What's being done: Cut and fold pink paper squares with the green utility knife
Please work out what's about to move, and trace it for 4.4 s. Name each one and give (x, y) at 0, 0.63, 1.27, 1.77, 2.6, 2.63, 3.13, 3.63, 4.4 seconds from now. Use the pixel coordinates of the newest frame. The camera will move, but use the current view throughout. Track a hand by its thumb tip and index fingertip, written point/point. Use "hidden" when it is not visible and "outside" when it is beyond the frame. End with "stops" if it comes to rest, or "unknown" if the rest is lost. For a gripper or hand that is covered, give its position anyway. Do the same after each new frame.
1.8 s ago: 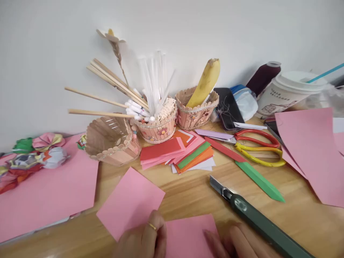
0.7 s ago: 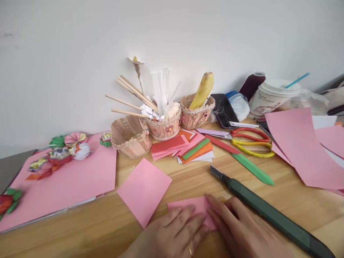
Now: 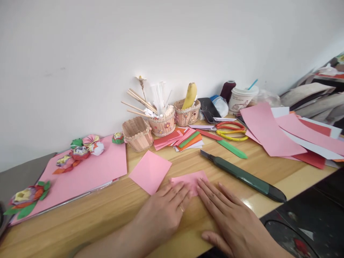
green utility knife: (243, 176) (243, 176) (243, 176) (229, 168) hidden hidden hidden (241, 228) (237, 210)
pink paper square: (190, 183) (190, 187) (191, 189) (186, 192) (194, 180) (194, 180) (195, 180) (196, 180) hidden
left hand: (185, 209)/(192, 192) (159, 205)/(177, 195) (161, 211)/(177, 199) (191, 191)/(199, 183) (193, 173)/(197, 162) (193, 173)/(198, 162) (195, 177)/(198, 162) (198, 188)/(197, 163) unknown
right hand: (200, 227)/(195, 186) (218, 227)/(210, 194) (223, 229)/(214, 193) (238, 185)/(235, 165) unknown

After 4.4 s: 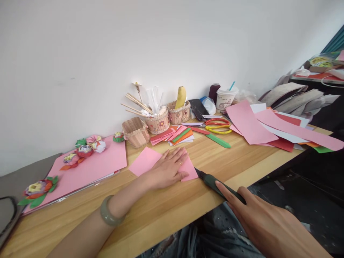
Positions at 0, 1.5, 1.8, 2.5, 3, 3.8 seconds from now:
green utility knife: (221, 189) (226, 172) (223, 184) (213, 195) (213, 189) (217, 186)
right hand: (253, 210)/(218, 181) (240, 182)/(224, 166) (242, 198)/(221, 180) (236, 206)/(212, 190) (238, 204)/(211, 184) (247, 205)/(215, 180)

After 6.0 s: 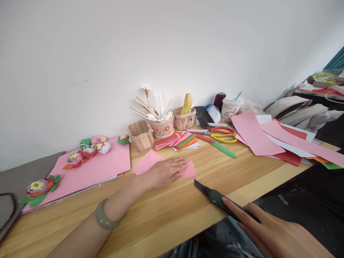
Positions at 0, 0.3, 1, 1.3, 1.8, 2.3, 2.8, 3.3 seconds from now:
green utility knife: (224, 203) (224, 200) (220, 204) (220, 202) (218, 200) (220, 199) (222, 194) (216, 159)
pink paper square: (186, 170) (185, 170) (186, 170) (185, 170) (185, 170) (185, 170) (179, 159) (179, 165)
left hand: (182, 175)/(189, 165) (186, 183)/(189, 164) (182, 175)/(189, 165) (183, 180)/(189, 164) (184, 174)/(189, 164) (183, 178)/(189, 165) (177, 162)/(185, 157) (179, 153)/(177, 144)
right hand: (250, 221)/(223, 199) (248, 221)/(224, 198) (247, 224)/(220, 202) (245, 220)/(219, 198) (244, 219)/(218, 197) (244, 218)/(221, 195) (245, 212)/(226, 189) (220, 165)/(215, 155)

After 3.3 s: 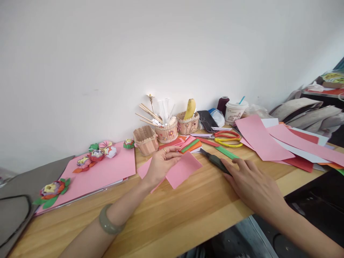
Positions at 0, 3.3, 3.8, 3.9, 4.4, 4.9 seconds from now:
green utility knife: (220, 164) hidden hidden hidden (234, 149) (226, 146)
pink paper square: (183, 170) (196, 183) (197, 182) (197, 182) (197, 182) (192, 184)
left hand: (183, 158)/(181, 149) (204, 192)/(204, 178) (202, 190)/(205, 179) (201, 192)/(205, 178) (203, 194)/(206, 178) (174, 181)/(180, 168)

